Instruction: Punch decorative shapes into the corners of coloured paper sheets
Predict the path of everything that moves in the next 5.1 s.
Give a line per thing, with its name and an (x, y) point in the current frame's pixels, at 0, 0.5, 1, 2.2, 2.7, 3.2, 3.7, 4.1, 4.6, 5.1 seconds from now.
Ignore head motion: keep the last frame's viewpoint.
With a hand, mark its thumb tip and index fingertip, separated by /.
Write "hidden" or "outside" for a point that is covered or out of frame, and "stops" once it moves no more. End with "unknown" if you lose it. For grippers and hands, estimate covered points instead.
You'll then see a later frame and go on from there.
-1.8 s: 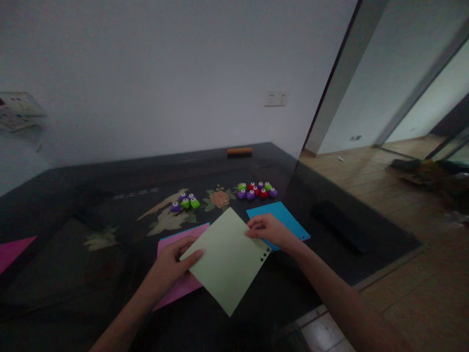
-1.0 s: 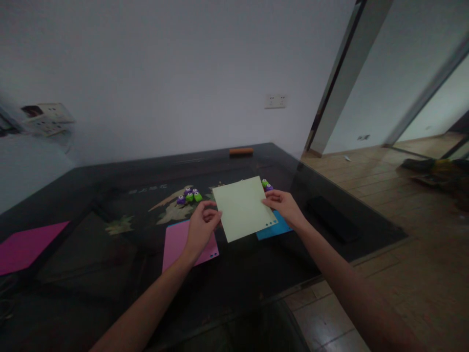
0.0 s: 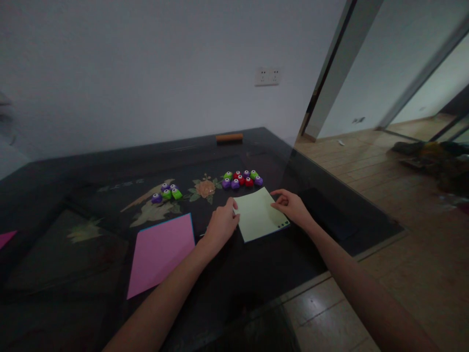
left hand: (237, 217)/(239, 210) (237, 217)/(239, 211) (235, 214)/(238, 209) (226, 199)/(221, 184) (138, 220)/(145, 215) (152, 229)/(159, 225) (161, 244)/(161, 222) (162, 240)/(162, 221) (162, 237)/(160, 219) (148, 225)/(150, 214)
right hand: (272, 205)/(271, 197) (272, 205)/(271, 197) (276, 202)/(275, 198) (280, 198)/(276, 194) (277, 193)/(276, 190) (191, 220)/(189, 211) (181, 243)/(184, 213) (181, 241)/(184, 215) (181, 238)/(182, 208) (181, 228)/(188, 198)

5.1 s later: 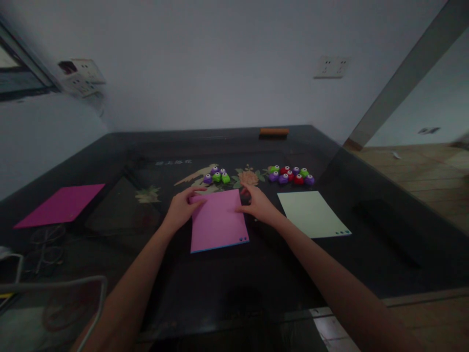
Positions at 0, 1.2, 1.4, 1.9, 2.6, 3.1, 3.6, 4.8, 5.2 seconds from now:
light pink paper sheet: (218, 219) (229, 196) (230, 195) (238, 186) (284, 168) (280, 172) (282, 170) (287, 167) (291, 161)
small purple craft punch: (208, 179) hidden hidden hidden (207, 178) (206, 179) (222, 171) (250, 186) (260, 192)
left hand: (206, 200)/(206, 190) (212, 196)/(214, 200) (213, 197)/(214, 200) (199, 188)/(205, 192) (211, 183)/(209, 172) (210, 183)/(208, 179) (230, 176)/(227, 168) (249, 185)/(251, 185) (263, 194)/(261, 190)
right hand: (233, 210)/(239, 184) (246, 204)/(246, 206) (246, 208)/(244, 205) (251, 200)/(250, 197) (283, 187)/(284, 186) (281, 190)/(282, 188) (283, 187)/(283, 187) stops

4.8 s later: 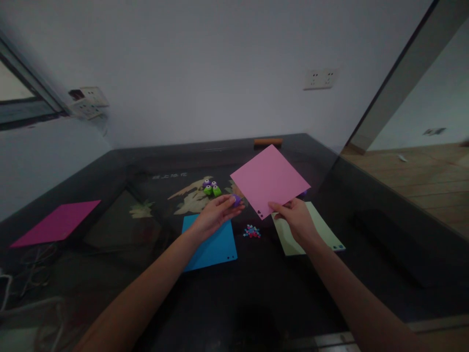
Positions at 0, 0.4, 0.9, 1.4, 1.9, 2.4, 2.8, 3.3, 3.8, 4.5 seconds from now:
small purple craft punch: (235, 200) (245, 206) (247, 209) (248, 211) (249, 210) (249, 212) stops
left hand: (235, 199)/(237, 199) (247, 209)/(248, 204) (250, 215)/(250, 207) (251, 216)/(251, 208) (251, 215)/(251, 206) (253, 213)/(253, 210) (256, 216)/(256, 213) stops
right hand: (268, 203)/(271, 201) (269, 201)/(271, 201) (269, 200)/(273, 204) (268, 202)/(269, 201) (267, 202)/(269, 201) (266, 204)/(266, 202) (262, 208)/(263, 206) (261, 209)/(262, 210) (261, 210)/(264, 214) (260, 210)/(264, 213)

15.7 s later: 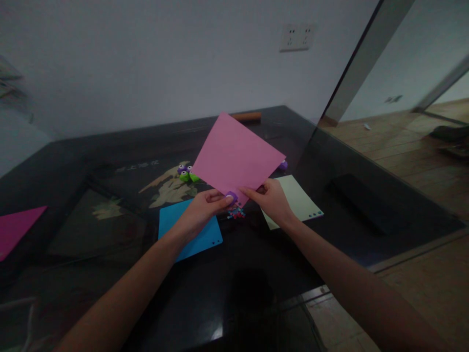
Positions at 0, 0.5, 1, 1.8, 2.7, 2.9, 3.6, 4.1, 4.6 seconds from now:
light pink paper sheet: (234, 157) (234, 163) (234, 165) (235, 163) (240, 157) (231, 174) (217, 207) (201, 246) (208, 245)
left hand: (235, 199)/(237, 195) (233, 197)/(236, 198) (229, 193)/(233, 203) (237, 208)/(237, 197) (235, 196)/(233, 183) (232, 196)/(229, 185) unknown
right hand: (240, 189)/(241, 190) (241, 189)/(241, 191) (241, 188)/(241, 191) (242, 186)/(240, 189) (239, 195)/(238, 193) (237, 206)/(230, 195) (247, 211)/(235, 205) (249, 213)/(240, 215) (250, 215)/(242, 211)

